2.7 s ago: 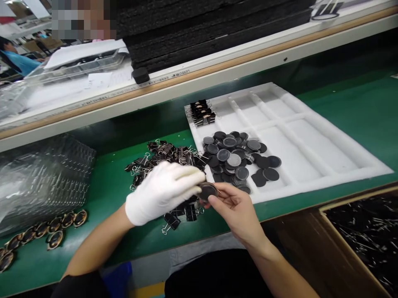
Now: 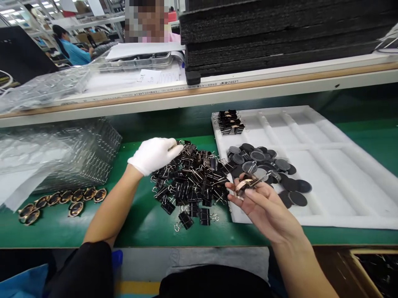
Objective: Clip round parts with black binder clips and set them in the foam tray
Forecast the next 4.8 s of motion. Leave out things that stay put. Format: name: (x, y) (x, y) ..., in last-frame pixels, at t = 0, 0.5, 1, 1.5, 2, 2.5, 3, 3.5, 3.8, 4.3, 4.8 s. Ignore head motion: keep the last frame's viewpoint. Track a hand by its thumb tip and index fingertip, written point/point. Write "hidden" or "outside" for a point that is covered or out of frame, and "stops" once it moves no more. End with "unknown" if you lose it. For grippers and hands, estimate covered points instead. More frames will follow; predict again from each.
gold-rimmed round watch case: (244, 185) (228, 190) (221, 186) (235, 179) (236, 179) (251, 135) (236, 129) (237, 128) (236, 132) stops
black round disc: (245, 190) (230, 193) (223, 190) (236, 181) (236, 181) (249, 136) (235, 132) (236, 131) (237, 136) stops
black binder clip: (250, 178) (239, 183) (235, 183) (250, 177) (250, 178) (260, 135) (241, 130) (242, 129) (243, 134) stops
black binder clip: (185, 149) (192, 154) (213, 178) (218, 176) (225, 180) (243, 136) (229, 129) (229, 133) stops
left hand: (186, 149)/(175, 157) (187, 156)/(176, 163) (205, 187)/(187, 184) (205, 181)/(184, 184) (215, 184)/(199, 191) (242, 136)/(234, 140) (231, 133)/(221, 131) (236, 133)/(229, 129) (270, 149)/(251, 150) (263, 149)/(249, 151) (244, 147)/(243, 141)
right hand: (241, 186)/(238, 177) (226, 190)/(224, 177) (219, 189)/(223, 179) (233, 178)/(232, 173) (233, 176)/(234, 170) (250, 197)/(267, 179) (236, 204)/(231, 200) (235, 204)/(230, 201) (234, 200)/(255, 185) (240, 194)/(263, 179) (244, 197)/(261, 181)

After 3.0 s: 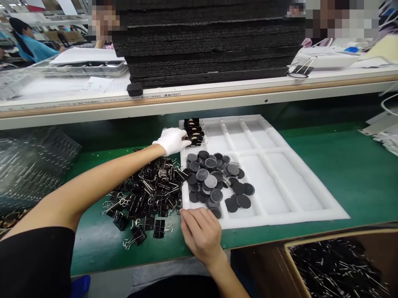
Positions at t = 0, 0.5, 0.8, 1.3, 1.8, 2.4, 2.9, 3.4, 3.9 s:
black round disc: hidden hidden hidden hidden hidden hidden (182, 210) (159, 228) (144, 233)
gold-rimmed round watch case: hidden hidden hidden hidden hidden hidden hidden (58, 213) (81, 210)
left hand: (191, 142)/(184, 140) (194, 143)/(190, 138) (219, 158)/(209, 158) (212, 158)/(206, 160) (203, 155)/(204, 150) (206, 161)/(206, 156) (66, 187)/(75, 183) (56, 224)/(47, 210) (90, 212)/(80, 207)
right hand: (186, 215)/(179, 212) (185, 215)/(179, 212) (183, 211)/(201, 195) (192, 204)/(211, 187) (195, 206)/(209, 189) (200, 211)/(218, 192) (179, 215)/(176, 216) (153, 233)/(155, 233) (141, 238)/(141, 231)

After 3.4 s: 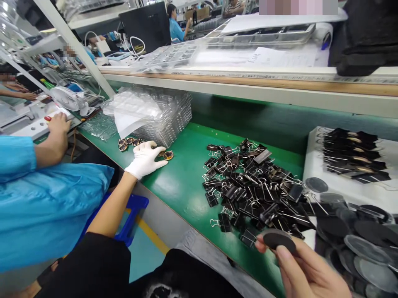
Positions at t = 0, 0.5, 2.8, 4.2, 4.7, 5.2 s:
black round disc: (279, 243) (259, 232) (273, 251) (263, 257) (314, 244) (305, 248)
gold-rimmed round watch case: (169, 155) (181, 162) (272, 245) (262, 251) (309, 235) (305, 245)
black binder clip: hidden hidden hidden hidden (303, 209) (278, 215)
left hand: (166, 162)/(164, 149) (187, 167)/(181, 160) (238, 142)/(231, 147) (224, 152)/(219, 146) (307, 219)/(316, 195) (283, 237)/(250, 201)
right hand: (273, 243)/(262, 238) (259, 237)/(251, 226) (270, 249)/(264, 240) (262, 257)/(257, 248) (312, 243)/(303, 226) (290, 242)/(294, 234)

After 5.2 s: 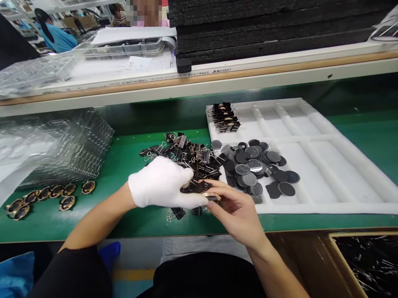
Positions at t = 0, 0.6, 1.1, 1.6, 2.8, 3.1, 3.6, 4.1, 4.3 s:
black round disc: (211, 198) (219, 178) (224, 182) (221, 182) (213, 188) (219, 190) (229, 185) (232, 128) (232, 131)
gold-rimmed round watch case: (211, 195) (220, 176) (224, 179) (221, 177) (214, 186) (219, 188) (228, 183) (232, 125) (231, 129)
black binder clip: (196, 185) (206, 175) (211, 182) (219, 191) (225, 192) (227, 192) (242, 185) (241, 127) (239, 129)
black binder clip: hidden hidden hidden hidden (201, 178) (205, 185) (217, 180) (226, 127) (226, 130)
left hand: (203, 199)/(178, 187) (194, 177)/(181, 183) (193, 177)/(188, 182) (166, 145)/(160, 147) (191, 177)/(176, 182) (196, 183)/(181, 188) (223, 176)/(211, 184) (227, 133)/(219, 129) (226, 134)/(219, 130)
right hand: (206, 200)/(203, 194) (219, 175)/(217, 172) (224, 181)/(222, 175) (224, 176)/(217, 180) (211, 189)/(208, 185) (210, 189)/(208, 188) (232, 192)/(226, 189) (228, 199)/(223, 192) (228, 200)/(224, 194)

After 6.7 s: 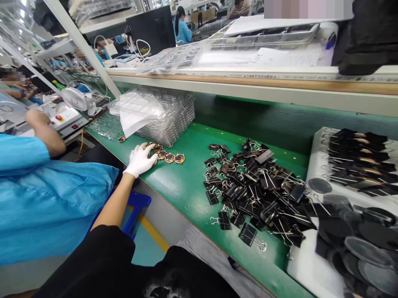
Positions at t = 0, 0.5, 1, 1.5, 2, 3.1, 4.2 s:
dark gray round disc: hidden hidden outside (289, 235) (269, 222) (273, 210) (282, 226)
gold-rimmed round watch case: (179, 158) (203, 159) (205, 156) (203, 150) (198, 150) (265, 178) (269, 220)
bunch of gold-rimmed watch cases: (159, 152) (195, 161) (194, 169) (203, 157) stops
left hand: (156, 154)/(155, 145) (193, 163)/(187, 149) (207, 164)/(206, 154) (211, 156)/(210, 151) (210, 157)/(208, 151) (274, 186)/(287, 170) (217, 144)/(208, 141)

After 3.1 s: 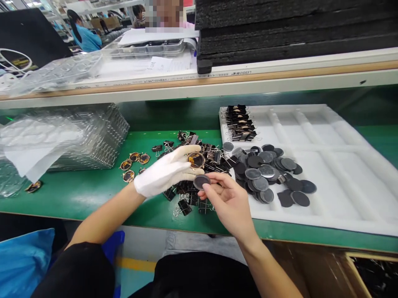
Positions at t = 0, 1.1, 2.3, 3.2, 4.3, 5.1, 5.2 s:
dark gray round disc: (201, 182) (211, 190) (213, 170) (211, 175) (225, 197) (201, 186) (199, 182)
gold-rimmed round watch case: (197, 160) (210, 190) (213, 171) (212, 175) (225, 201) (200, 185) (197, 180)
black binder clip: hidden hidden (197, 180) (200, 180) (207, 194) hidden hidden
left hand: (194, 165)/(201, 149) (158, 147)/(150, 148) (186, 183)/(172, 188) (191, 187)/(176, 191) (201, 205)/(191, 186) (177, 146)/(167, 158) (186, 155)/(178, 165)
right hand: (203, 184)/(205, 177) (207, 190)/(206, 186) (212, 167)/(210, 162) (206, 175)/(206, 169) (221, 196)/(220, 190) (199, 189)/(192, 183) (196, 185)/(190, 180)

